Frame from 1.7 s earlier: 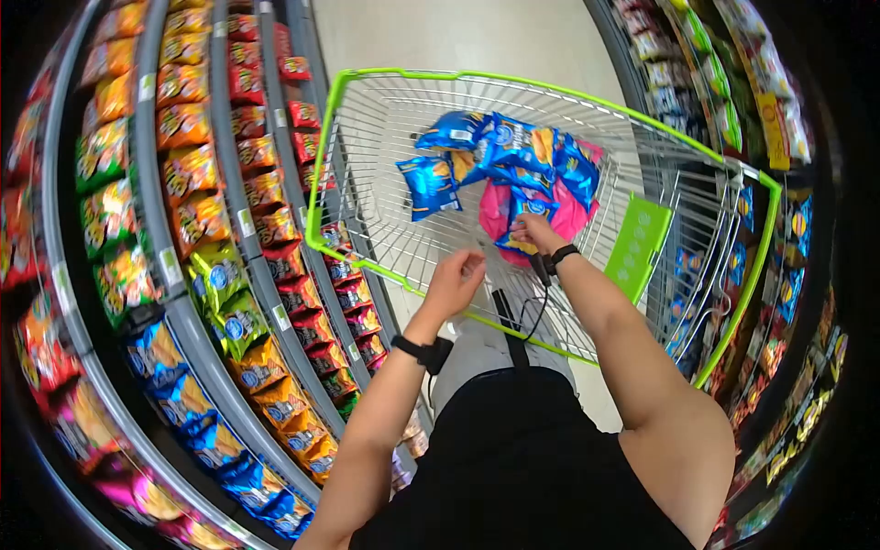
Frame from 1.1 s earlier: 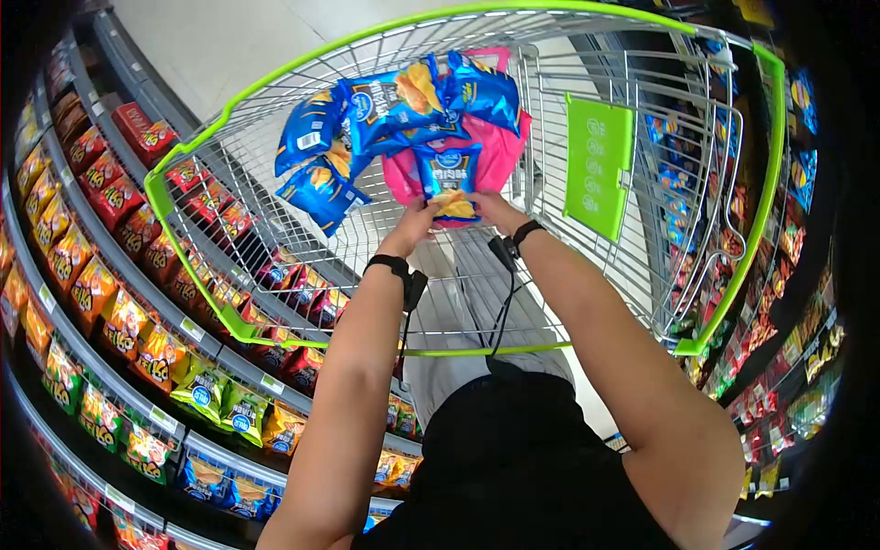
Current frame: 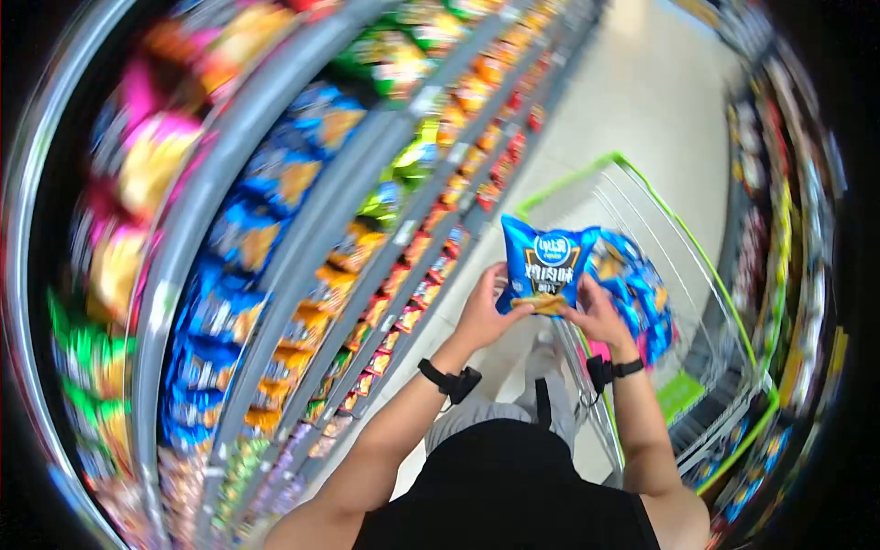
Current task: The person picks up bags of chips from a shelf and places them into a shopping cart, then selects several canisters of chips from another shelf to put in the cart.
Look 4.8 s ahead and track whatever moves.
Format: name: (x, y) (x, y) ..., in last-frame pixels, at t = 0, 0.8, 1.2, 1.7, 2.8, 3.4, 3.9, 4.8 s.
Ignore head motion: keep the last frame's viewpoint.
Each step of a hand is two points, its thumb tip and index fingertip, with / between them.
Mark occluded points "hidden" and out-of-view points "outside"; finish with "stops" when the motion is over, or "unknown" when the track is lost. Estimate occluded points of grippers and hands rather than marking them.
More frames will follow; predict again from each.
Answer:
blue chip bag: (546, 267) (234, 278) (245, 249) (251, 248) (254, 249) (260, 242) (254, 251) (254, 248)
left hand: (531, 308)/(507, 263) (253, 319)/(228, 302) (263, 276)/(229, 274) (275, 268)/(241, 274) (244, 316)/(209, 305) (255, 343)/(224, 322) (297, 367)/(288, 359) (443, 371)/(442, 353)
right hand: (558, 310)/(571, 294) (270, 285)/(263, 254) (268, 250)/(261, 225) (273, 241)/(277, 230) (255, 258)/(266, 220) (261, 249)/(280, 210) (274, 264)/(277, 221) (450, 286)/(446, 278)

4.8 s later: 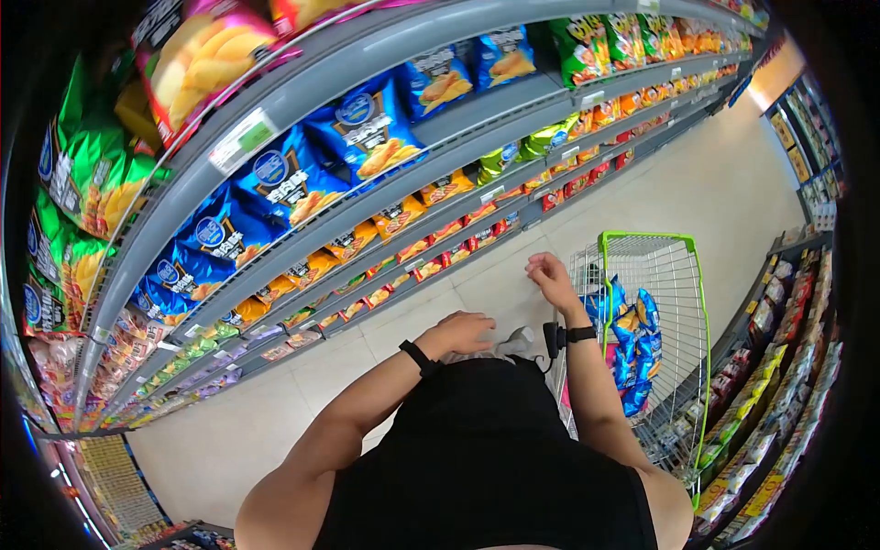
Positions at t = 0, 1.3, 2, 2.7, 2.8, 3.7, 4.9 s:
blue chip bag: hidden (638, 310) (624, 297) (655, 298) (656, 307) (468, 218) (533, 252)
left hand: (489, 346)/(492, 327) (618, 323)/(618, 321) (608, 317)/(597, 293) (650, 324)/(652, 311) (655, 328)/(655, 320) (450, 275)/(432, 220) (503, 257)/(508, 207)
right hand: (531, 270)/(529, 261) (603, 341)/(595, 342) (603, 318)/(594, 317) (628, 326)/(632, 321) (633, 330)/(640, 321) (493, 264)/(509, 233) (552, 257)/(538, 235)

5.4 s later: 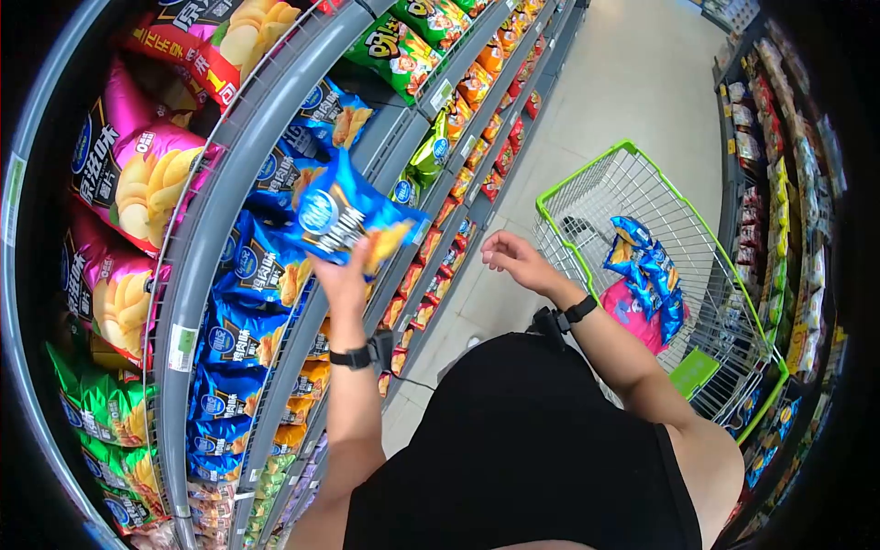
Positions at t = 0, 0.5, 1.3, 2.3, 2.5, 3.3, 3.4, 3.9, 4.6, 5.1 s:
blue chip bag: (346, 220) (303, 178) (301, 184) stops
blue chip bag: (631, 231) (631, 231) (631, 231) (631, 231) (625, 225) (526, 199) (467, 238) (371, 316) (389, 355) (389, 429)
left hand: (367, 239)/(325, 223) (321, 188)/(296, 184) (317, 192)/(280, 216) (512, 264)/(509, 258) (523, 263)/(520, 257) (492, 272)/(475, 251) (459, 273)/(446, 250) (369, 328)/(352, 318) (382, 378)/(354, 346) (399, 479)/(367, 446)
right hand: (487, 256)/(484, 252) (507, 252)/(507, 251) (565, 237)/(561, 238) (638, 241)/(641, 242) (634, 234)/(639, 233) (559, 242)/(558, 240) (516, 270)/(512, 272) (419, 349)/(401, 353) (396, 382)/(388, 348) (421, 452)/(409, 412)

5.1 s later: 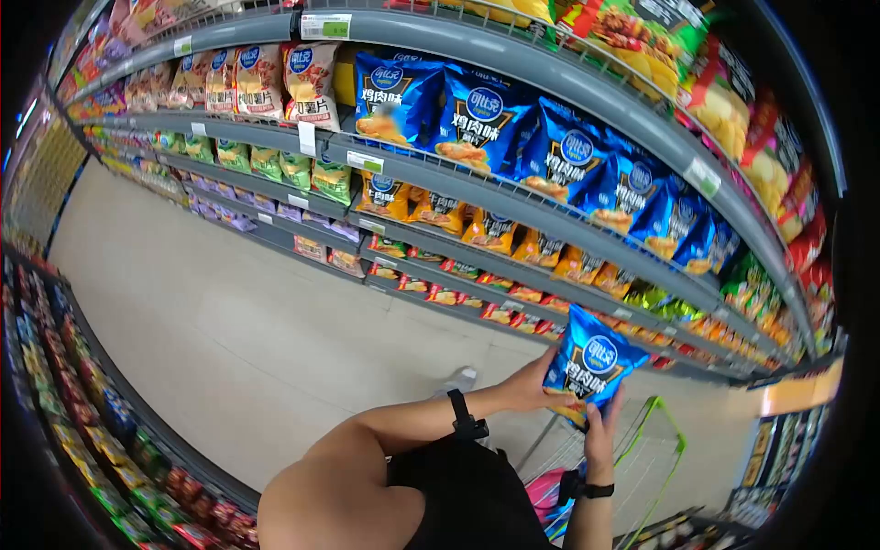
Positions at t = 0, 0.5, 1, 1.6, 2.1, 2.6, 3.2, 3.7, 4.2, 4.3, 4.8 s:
blue chip bag: (591, 367) (441, 466) (327, 444) (277, 401) (442, 476) (585, 453) (673, 370) (749, 281) (733, 269) stops
left hand: (572, 404)/(571, 351) (408, 491)/(424, 444) (278, 448)/(309, 412) (244, 413)/(274, 380) (408, 497)/(437, 460) (569, 478)/(588, 440) (678, 371)/(686, 356) (746, 298)/(743, 269) (731, 284)/(727, 258) (729, 279)/(722, 256) (713, 323)/(723, 297)
right hand: (589, 407)/(613, 379) (408, 496)/(432, 478) (288, 460)/(330, 452) (254, 433)/(296, 420) (417, 509)/(440, 492) (552, 495)/(571, 482) (653, 414)/(659, 413) (668, 424)/(667, 422) (679, 440)/(678, 438) (676, 443)/(675, 442) (644, 449)/(639, 449)

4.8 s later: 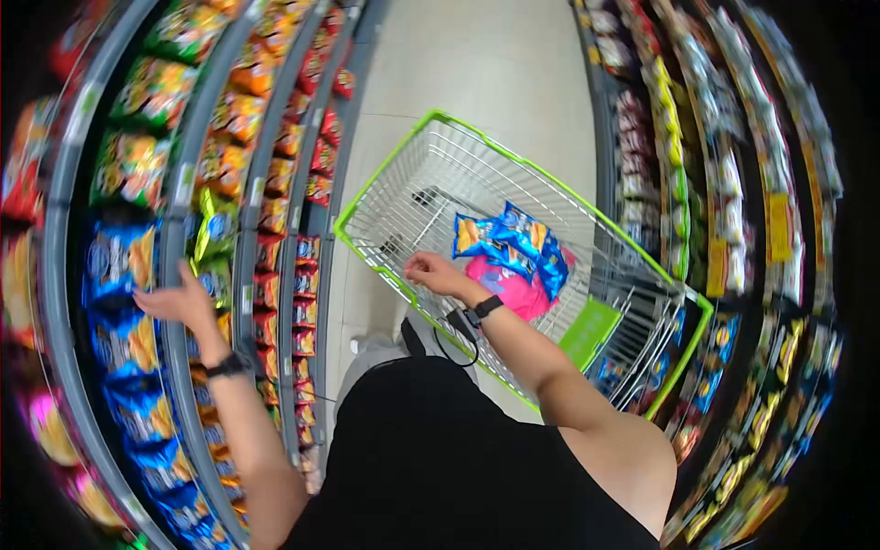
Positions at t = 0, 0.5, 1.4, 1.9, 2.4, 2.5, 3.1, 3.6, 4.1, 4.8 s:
blue chip bag: (524, 230) (524, 230) (497, 220) (263, 355) outside outside outside outside outside outside
left hand: (182, 258)/(143, 283) (381, 324)/(378, 312) (358, 374)/(350, 366) (327, 467)/(311, 456) outside outside outside outside outside outside
right hand: (406, 271)/(407, 273) (528, 237)/(527, 249) (465, 214)/(473, 206) (307, 378)/(299, 363) outside outside outside outside outside outside

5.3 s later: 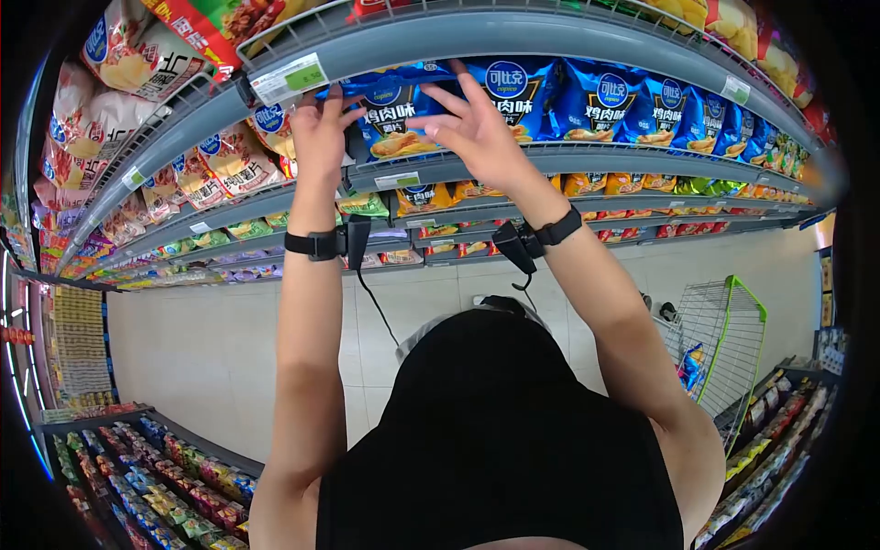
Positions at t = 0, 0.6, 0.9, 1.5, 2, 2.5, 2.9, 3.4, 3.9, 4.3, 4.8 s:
blue chip bag: (693, 366) (693, 366) (693, 366) (693, 366) (693, 366) (693, 366) (693, 366) (693, 368) (696, 370) (723, 373) (738, 410)
left hand: (339, 87)/(338, 77) (335, 60)/(319, 42) (357, 63)/(341, 44) (544, 304)/(549, 288) (669, 400)/(674, 394) (716, 416)/(718, 414) (732, 381)/(728, 382) (693, 361)/(700, 355) (697, 368)/(700, 357) (724, 372)/(727, 358) (741, 409)/(736, 399)
right hand: (432, 126)/(454, 61) (498, 226)/(503, 188) (496, 277)/(497, 256) (561, 330)/(561, 318) (672, 410)/(671, 407) (699, 444)/(698, 443) (716, 408)/(715, 404) (683, 391)/(676, 391) (689, 385)/(683, 387) (687, 410)/(682, 410) (739, 433)/(737, 412)

